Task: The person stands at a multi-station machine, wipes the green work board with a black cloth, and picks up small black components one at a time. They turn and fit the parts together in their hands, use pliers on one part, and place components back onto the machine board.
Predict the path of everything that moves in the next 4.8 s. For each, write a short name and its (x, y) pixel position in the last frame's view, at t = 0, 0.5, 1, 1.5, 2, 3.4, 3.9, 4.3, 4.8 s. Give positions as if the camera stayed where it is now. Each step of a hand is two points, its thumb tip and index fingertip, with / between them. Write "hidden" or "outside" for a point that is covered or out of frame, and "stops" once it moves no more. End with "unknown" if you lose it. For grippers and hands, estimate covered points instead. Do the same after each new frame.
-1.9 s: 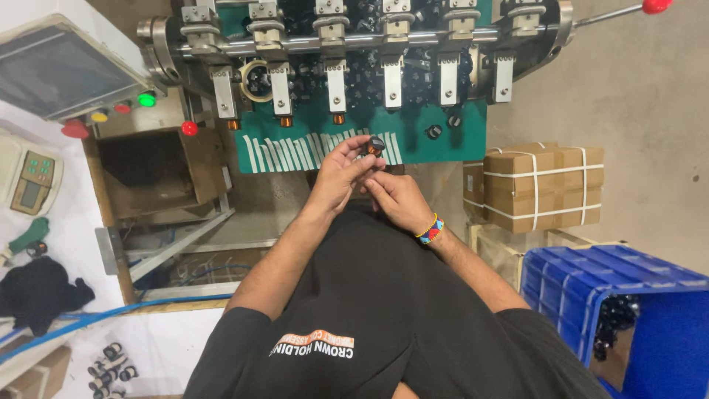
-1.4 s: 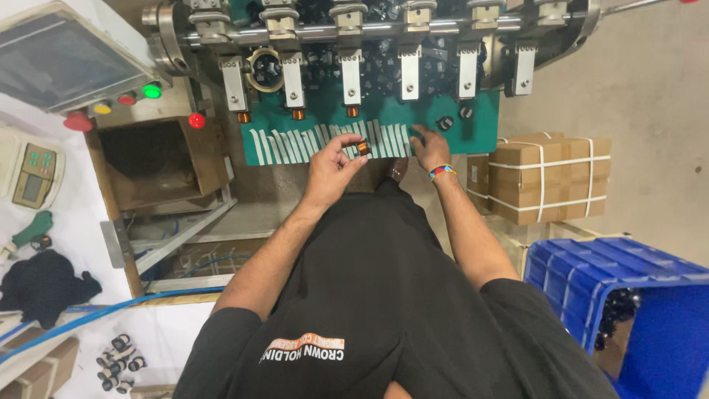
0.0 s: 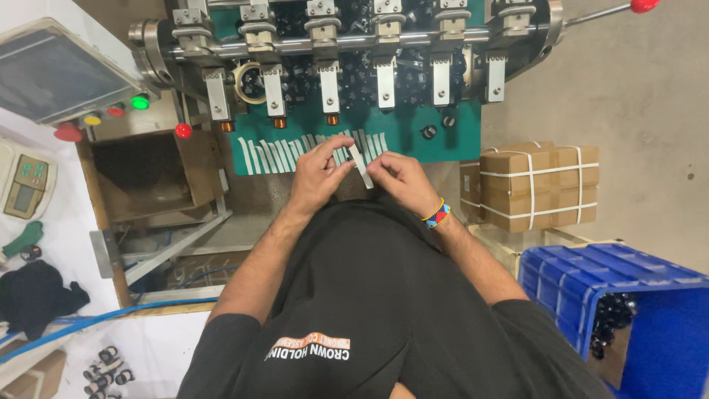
copper coil on black bobbin: (351, 153) (345, 163) (356, 168) (413, 159) (427, 132) stops
copper coil on black bobbin: (332, 119) (332, 119) (332, 119) (332, 119) (332, 119) (346, 142) (361, 132) (353, 133) (337, 137)
left hand: (348, 165)/(347, 143) (331, 169)/(344, 159) (347, 180)/(347, 123) (365, 161)/(362, 159) (303, 122)/(300, 120) (342, 152)/(342, 133) (366, 146)/(356, 125) (353, 146)/(345, 126) (338, 150)/(334, 126)
right hand: (373, 164)/(369, 168) (356, 162)/(357, 158) (358, 183)/(359, 159) (410, 164)/(419, 156) (411, 149)/(414, 138) (342, 178)/(338, 190) (382, 178)/(376, 188) (388, 181)/(382, 184) (365, 176)/(360, 178)

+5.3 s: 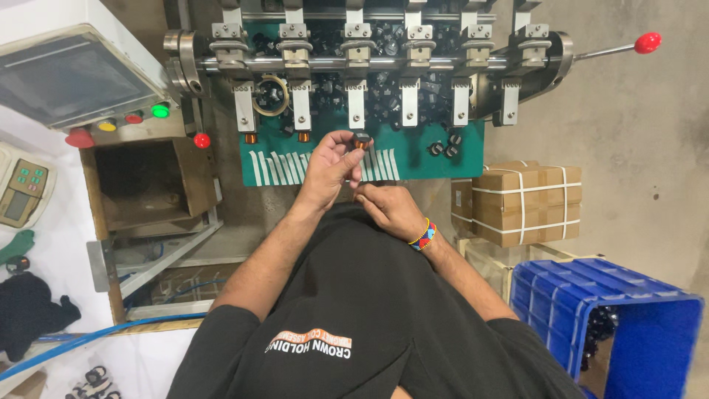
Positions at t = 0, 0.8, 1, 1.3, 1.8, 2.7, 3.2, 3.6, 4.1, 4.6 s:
copper coil on black bobbin: (361, 141) (376, 150) (382, 154) (370, 149) (361, 144) (370, 172) (394, 163) (360, 158) (384, 169) (417, 170)
white tape strip: (393, 164) (393, 164) (393, 164) (393, 164) (393, 164) (393, 165) (398, 184) (369, 169) (397, 170) (413, 168)
left hand: (358, 153)/(354, 138) (372, 163)/(364, 142) (378, 167)/(372, 145) (367, 157)/(361, 138) (360, 154)/(351, 133) (372, 183)/(359, 165) (384, 181)/(386, 150) (360, 170)/(356, 146) (374, 180)/(381, 162) (400, 179)/(404, 145)
right hand: (361, 199)/(356, 194) (417, 201)/(409, 205) (423, 201)/(415, 205) (410, 202)/(403, 202) (377, 210)/(370, 211) (383, 150)/(383, 147) (392, 167)/(391, 151) (376, 191)/(375, 194) (403, 172)/(403, 168) (422, 181)/(420, 161)

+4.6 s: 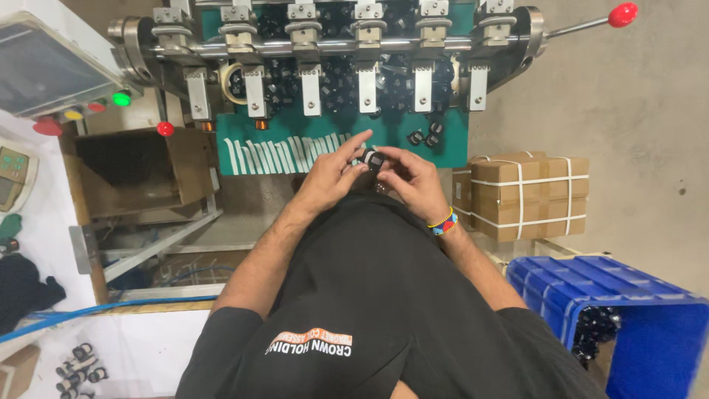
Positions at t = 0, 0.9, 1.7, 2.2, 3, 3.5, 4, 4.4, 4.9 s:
copper coil on black bobbin: (373, 158) (396, 147) (398, 136) stops
copper coil on black bobbin: (261, 124) (261, 124) (273, 125) (294, 169) (350, 140) (328, 164) (332, 156) (320, 145) (347, 163)
white tape strip: (364, 154) (364, 154) (364, 154) (364, 154) (364, 154) (359, 158) (340, 173) (329, 158) (358, 156)
left hand: (361, 169)/(366, 132) (258, 113)/(227, 96) (285, 155)/(283, 148) (300, 179)/(307, 161) (350, 151)/(341, 132) (333, 178)/(319, 153) (333, 173)/(335, 145) (324, 160)/(324, 136) (341, 170)/(353, 152)
right hand: (382, 170)/(380, 150) (393, 152)/(401, 137) (286, 122)/(280, 136) (320, 156)/(320, 184) (372, 171)/(369, 169) (352, 144)/(352, 138) (340, 160)/(344, 140) (341, 177)/(342, 178) (361, 154)/(362, 145)

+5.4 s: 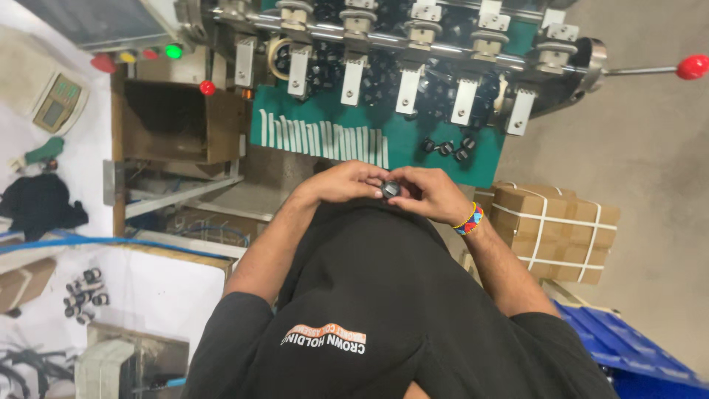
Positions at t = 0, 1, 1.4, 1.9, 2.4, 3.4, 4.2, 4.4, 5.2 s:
copper coil on black bobbin: (390, 190) (423, 149) stops
copper coil on black bobbin: (247, 93) (247, 93) (257, 124) (306, 117) (367, 128) (344, 138) (354, 151) (364, 155) (447, 173)
white tape strip: (384, 152) (384, 152) (384, 152) (384, 152) (384, 152) (356, 152) (374, 155) (377, 156) hidden
left hand: (381, 194)/(399, 184) (280, 107)/(285, 114) (252, 136)/(248, 119) (317, 130)/(317, 109) (370, 141)/(365, 118) (347, 155)/(349, 122) (350, 156)/(363, 146) (361, 161)/(377, 148) (393, 167)/(388, 150)
right hand: (395, 203)/(392, 180) (280, 115)/(284, 103) (281, 117)/(280, 140) (337, 141)/(329, 161) (380, 166)/(379, 161) (352, 145)/(354, 129) (373, 154)/(372, 149) (384, 150)/(384, 144) (436, 177)/(444, 164)

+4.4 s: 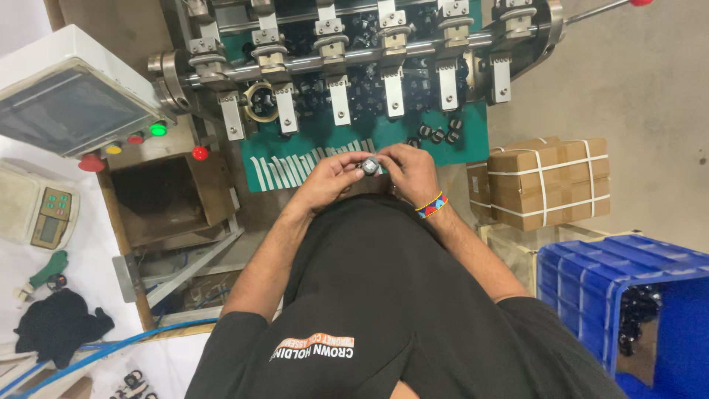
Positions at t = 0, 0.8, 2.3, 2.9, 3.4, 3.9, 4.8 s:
copper coil on black bobbin: (370, 166) (440, 158) (443, 143) stops
handful of black bobbins: hidden hidden hidden (358, 152) (358, 155) (398, 146) (416, 174)
empty black bobbin: hidden hidden hidden hidden hidden (419, 135) (484, 114)
left hand: (364, 174)/(375, 157) (390, 169)/(379, 156) (363, 107)/(353, 87) (360, 130)/(370, 128) (367, 135)/(368, 135) (403, 154)/(408, 125) (420, 156)/(422, 149)
right hand: (383, 156)/(381, 150) (432, 165)/(435, 151) (435, 217)/(436, 216) (391, 158)/(393, 147) (387, 152)/(392, 138) (413, 149)/(423, 125) (475, 117)/(464, 118)

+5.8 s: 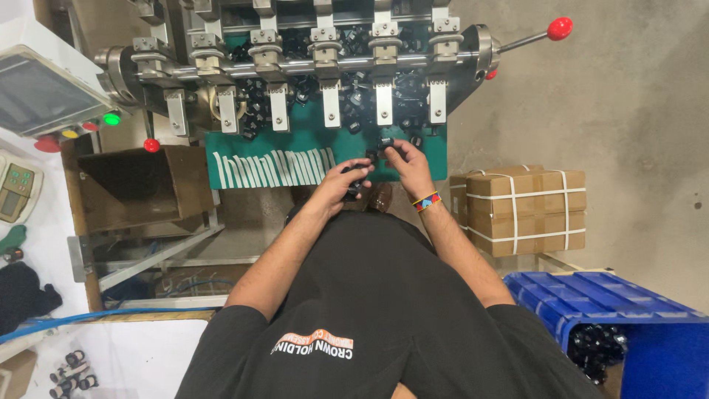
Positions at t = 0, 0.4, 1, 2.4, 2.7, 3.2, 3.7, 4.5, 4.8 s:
handful of black bobbins: (354, 181) (335, 181) (334, 164) (310, 193) (311, 168) (294, 169) (274, 188) (262, 171) (256, 169)
empty black bobbin: hidden hidden (339, 151) (331, 135) (333, 134) (333, 134) (333, 134) hidden hidden
empty black bobbin: hidden hidden hidden hidden hidden (294, 164) (299, 141) stops
left hand: (364, 169)/(369, 162) (346, 174)/(347, 163) (347, 165)/(343, 147) (318, 179)/(318, 176) (315, 170)/(307, 145) (300, 176)/(292, 150) (278, 176)/(283, 175) (255, 178)/(248, 162) (247, 175)/(241, 157)
right hand: (388, 149)/(386, 143) (392, 139)/(387, 137) (379, 149)/(375, 149) (353, 138)/(346, 141) (333, 161)/(330, 163) (315, 169)/(315, 165) (320, 144)/(319, 150) (274, 173)/(272, 170) (273, 171)/(270, 171)

